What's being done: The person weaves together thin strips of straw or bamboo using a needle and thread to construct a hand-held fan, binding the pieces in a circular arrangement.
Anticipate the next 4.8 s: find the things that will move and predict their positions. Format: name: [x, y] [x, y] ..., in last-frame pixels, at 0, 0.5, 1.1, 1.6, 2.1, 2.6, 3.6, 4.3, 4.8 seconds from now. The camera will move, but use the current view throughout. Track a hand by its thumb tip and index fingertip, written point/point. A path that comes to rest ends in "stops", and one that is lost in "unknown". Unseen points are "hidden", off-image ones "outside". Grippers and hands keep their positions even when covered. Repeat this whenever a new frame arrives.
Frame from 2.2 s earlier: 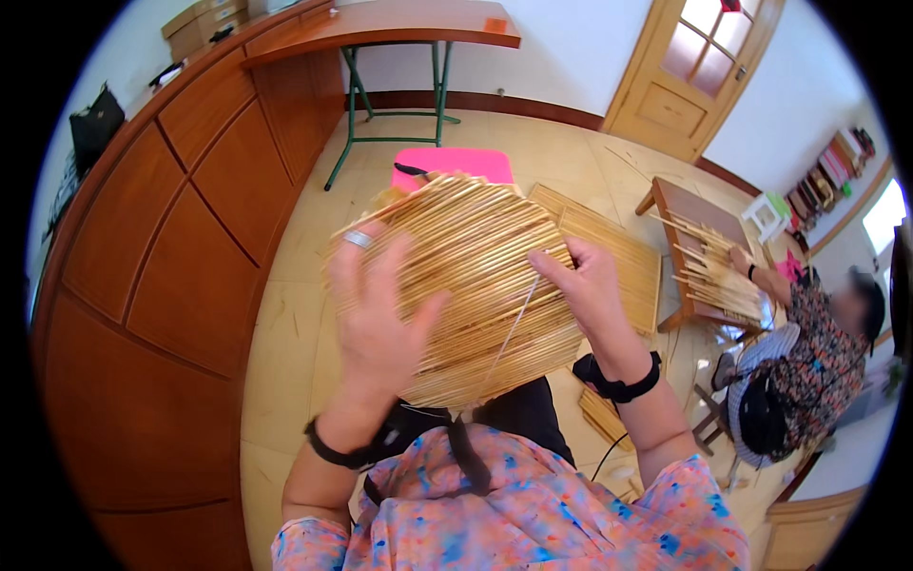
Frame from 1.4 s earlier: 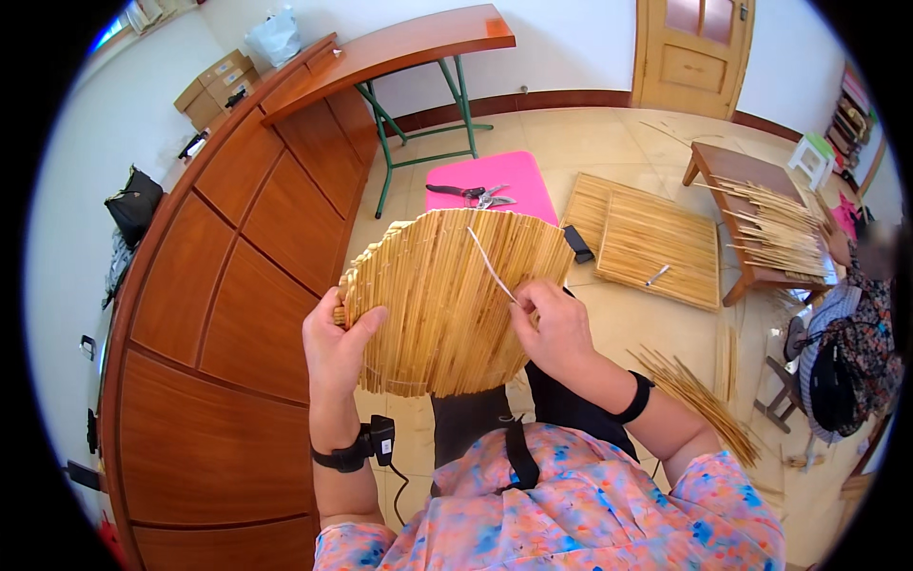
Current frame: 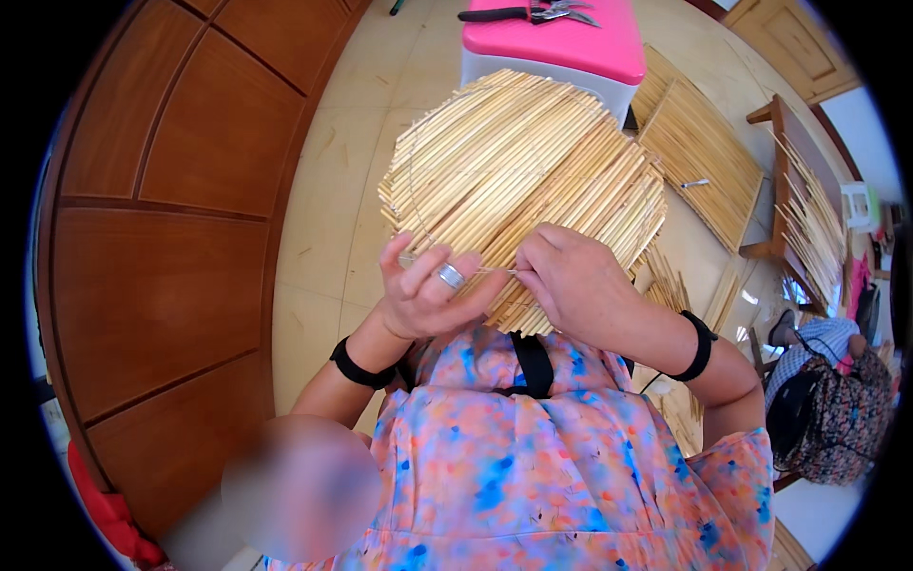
round woven straw fan: [522, 197] [516, 186] [530, 193] [531, 187] [543, 197] [544, 196] [546, 198] [546, 203] [533, 192]
needle with white thread: [495, 270] [501, 267] [540, 285] [580, 294] [529, 298] [518, 291] [502, 277] [500, 274] [488, 294]
left hand: [482, 278]/[499, 281] [486, 279]/[491, 273] [493, 288]/[483, 279] [568, 297]/[559, 293] [451, 315]/[450, 311] [424, 299]/[425, 292] [390, 272]/[400, 262] [390, 262]/[388, 257] [357, 285]/[356, 277]
right hand: [524, 276]/[534, 268] [511, 282]/[520, 273] [600, 266]/[598, 285] [583, 273]/[587, 262] [619, 264]/[615, 259] [631, 261]/[623, 250] [635, 266]/[631, 252] [638, 269]/[633, 254] [621, 257]/[618, 241]

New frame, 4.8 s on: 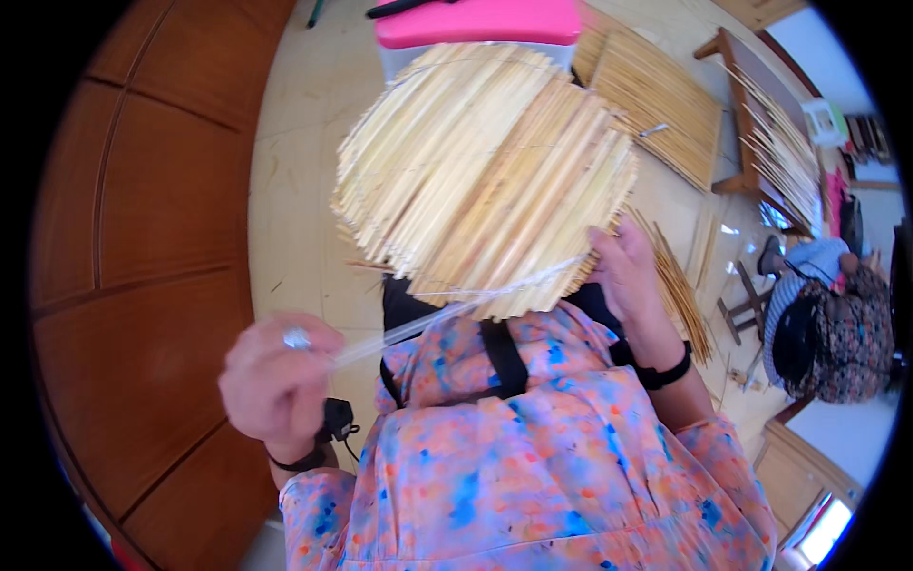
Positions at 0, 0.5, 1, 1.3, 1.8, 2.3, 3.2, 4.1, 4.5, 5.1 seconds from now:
round woven straw fan: [485, 178] [498, 169] [601, 71] [567, 16] outside outside [560, 59] outside outside outside
needle with white thread: [454, 310] [453, 212] [567, 39] [622, 9] [605, 4] [508, 0] hidden [312, 182] [297, 232] [488, 145]
left hand: [315, 335]/[310, 328] [513, 303]/[534, 272] [450, 57]/[475, 13] unknown
right hand: [592, 227]/[586, 210] [585, 215]/[574, 207] [648, 149]/[695, 76] [664, 45]/[675, 11] [639, 6]/outside outside [654, 22]/[659, 28] [660, 75]/[688, 19] [635, 91]/[653, 44] [670, 47]/[708, 10]

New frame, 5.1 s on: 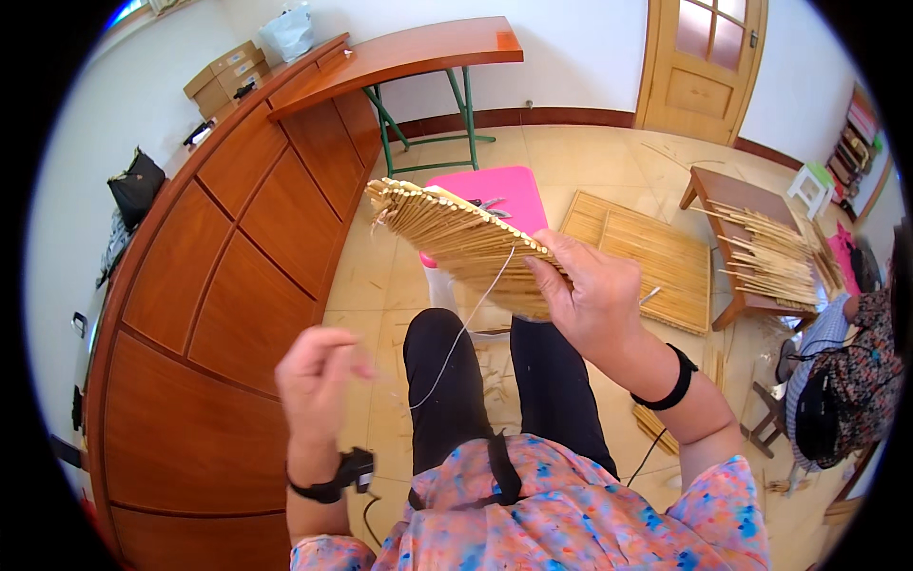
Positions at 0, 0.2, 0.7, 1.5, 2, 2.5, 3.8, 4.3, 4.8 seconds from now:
round woven straw fan: [474, 246] [464, 262] [508, 309] [523, 342] stops
needle with white thread: [464, 328] [505, 287] [536, 334] [542, 343] [537, 340] [559, 343] [555, 342] stops
left hand: [340, 343]/[348, 336] [495, 315]/[499, 288] [498, 325]/[505, 322] [517, 364]/[520, 352] [514, 357]/[513, 351] [531, 365]/[542, 347] [527, 363]/[536, 344] [525, 364]/[537, 346] [516, 375]/[530, 351]
right hand: [529, 263]/[540, 235] [533, 266]/[540, 244] [572, 307]/[580, 306] [564, 344]/[573, 340] [559, 341]/[565, 327] [578, 350]/[581, 331] [578, 348]/[586, 332] [576, 351]/[584, 334] [571, 353]/[582, 336]

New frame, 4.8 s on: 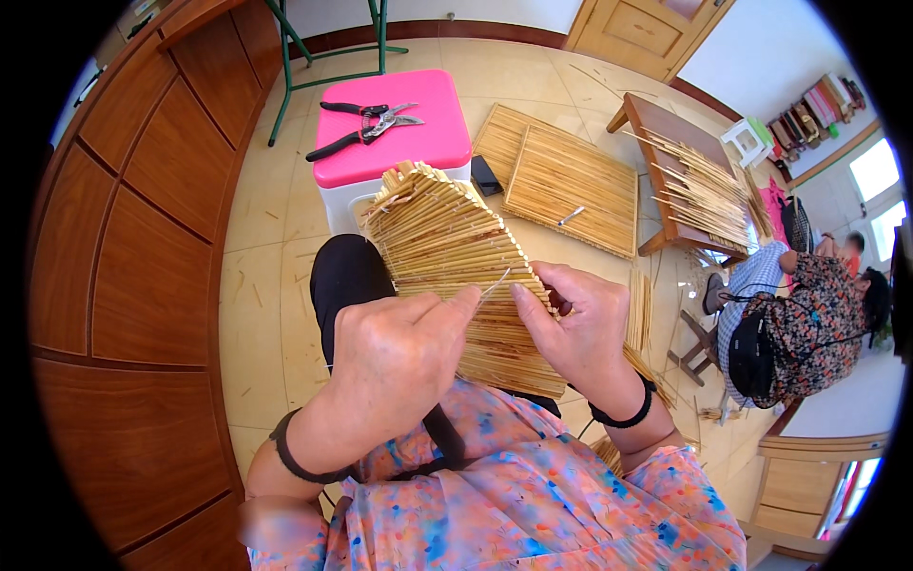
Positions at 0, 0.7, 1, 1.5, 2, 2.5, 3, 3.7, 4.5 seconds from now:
round woven straw fan: [461, 273] [461, 269] [453, 275] [386, 293] [376, 312] [376, 316] [376, 317] [372, 322] [371, 323]
needle with white thread: [495, 284] [494, 280] [485, 286] [372, 361] [337, 392] hidden hidden hidden hidden
left hand: [451, 324]/[468, 293] [456, 313]/[472, 289] [445, 323]/[464, 297] [347, 379]/[362, 351] [325, 394]/[335, 375] [320, 403]/[328, 384] [334, 391]/[332, 383] [343, 403]/[341, 396] [324, 406]/[323, 388]
right hand: [518, 290]/[530, 270] [518, 287]/[528, 268] [506, 293]/[517, 273] [419, 389]/[425, 337] [402, 382]/[391, 356] [398, 401]/[391, 379] [404, 411]/[394, 387] [399, 410]/[394, 392] [400, 424]/[380, 384]

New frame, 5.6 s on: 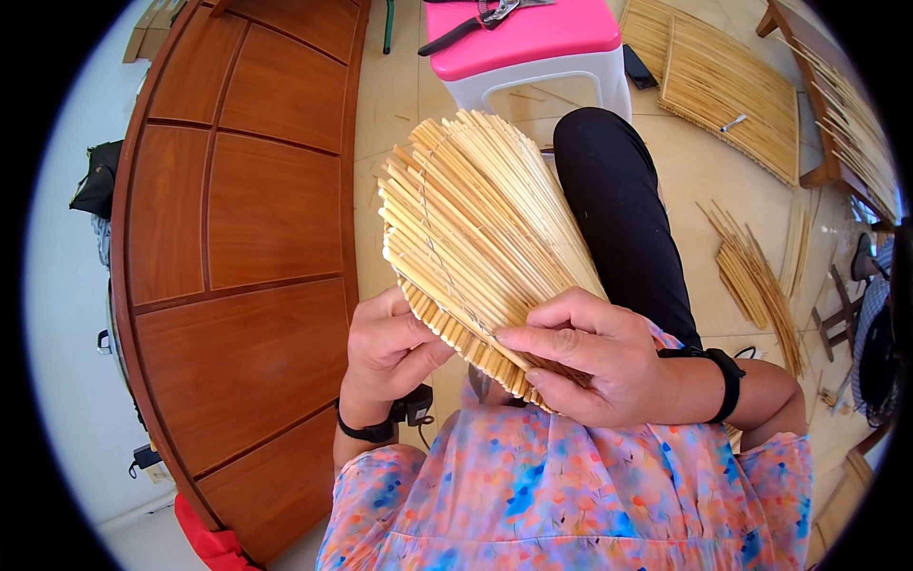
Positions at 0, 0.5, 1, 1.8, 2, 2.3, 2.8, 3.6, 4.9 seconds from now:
round woven straw fan: [488, 250] [489, 248] [490, 248] [494, 250] [488, 255] [489, 259] [490, 246] [498, 255] [559, 160]
needle with white thread: hidden hidden hidden hidden hidden hidden [464, 345] hidden [516, 295]
left hand: [463, 336]/[468, 318] [459, 345]/[468, 324] [452, 353]/[466, 332] [462, 347]/[467, 324] [449, 338]/[450, 313] [443, 342]/[450, 308] [449, 327]/[447, 330] [387, 242]/[381, 200] [483, 269]/[479, 244]
right hand: [535, 370]/[504, 334] [537, 367]/[507, 330] [539, 366]/[507, 333] [527, 373]/[497, 346] [527, 373]/[502, 345] [554, 375]/[531, 347] [528, 391]/[515, 314] [540, 378]/[539, 330] [595, 244]/[599, 236]

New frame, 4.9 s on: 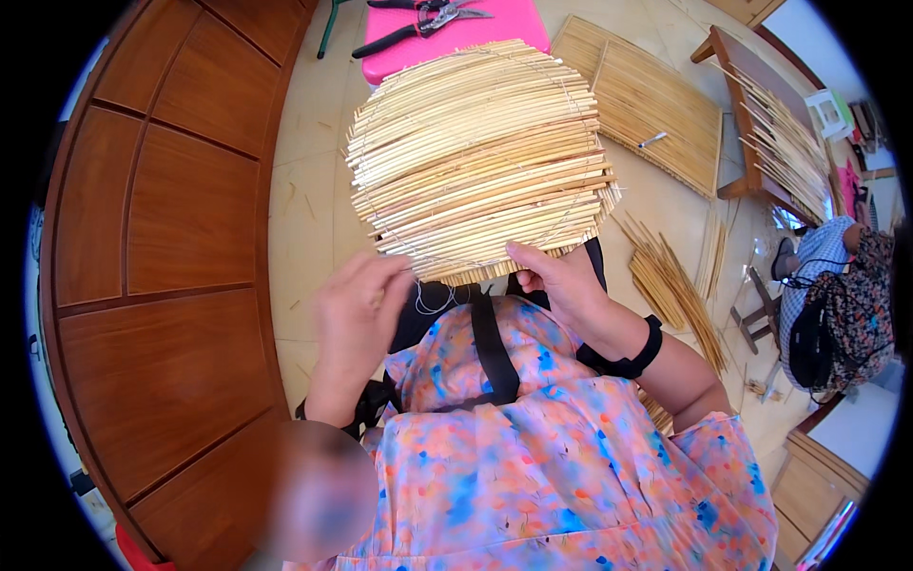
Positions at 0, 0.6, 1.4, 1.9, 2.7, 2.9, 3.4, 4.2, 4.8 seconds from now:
round woven straw fan: [478, 164] [451, 194] [448, 197] [454, 199] [456, 198] [461, 197] [466, 188] [460, 191] [458, 193]
needle with white thread: [432, 297] [486, 283] [312, 190] [413, 257] [389, 220] [418, 241] [407, 278] [406, 282] [406, 287]
left hand: [399, 271]/[396, 245] [473, 315]/[485, 310] unknown
right hand: [511, 245]/[514, 238] [494, 258]/[498, 248] [491, 253]/[496, 243] [504, 251]/[503, 241] [509, 266]/[507, 252] [513, 269]/[511, 253] [513, 276]/[511, 253] [513, 276]/[507, 259] [509, 282]/[505, 259]

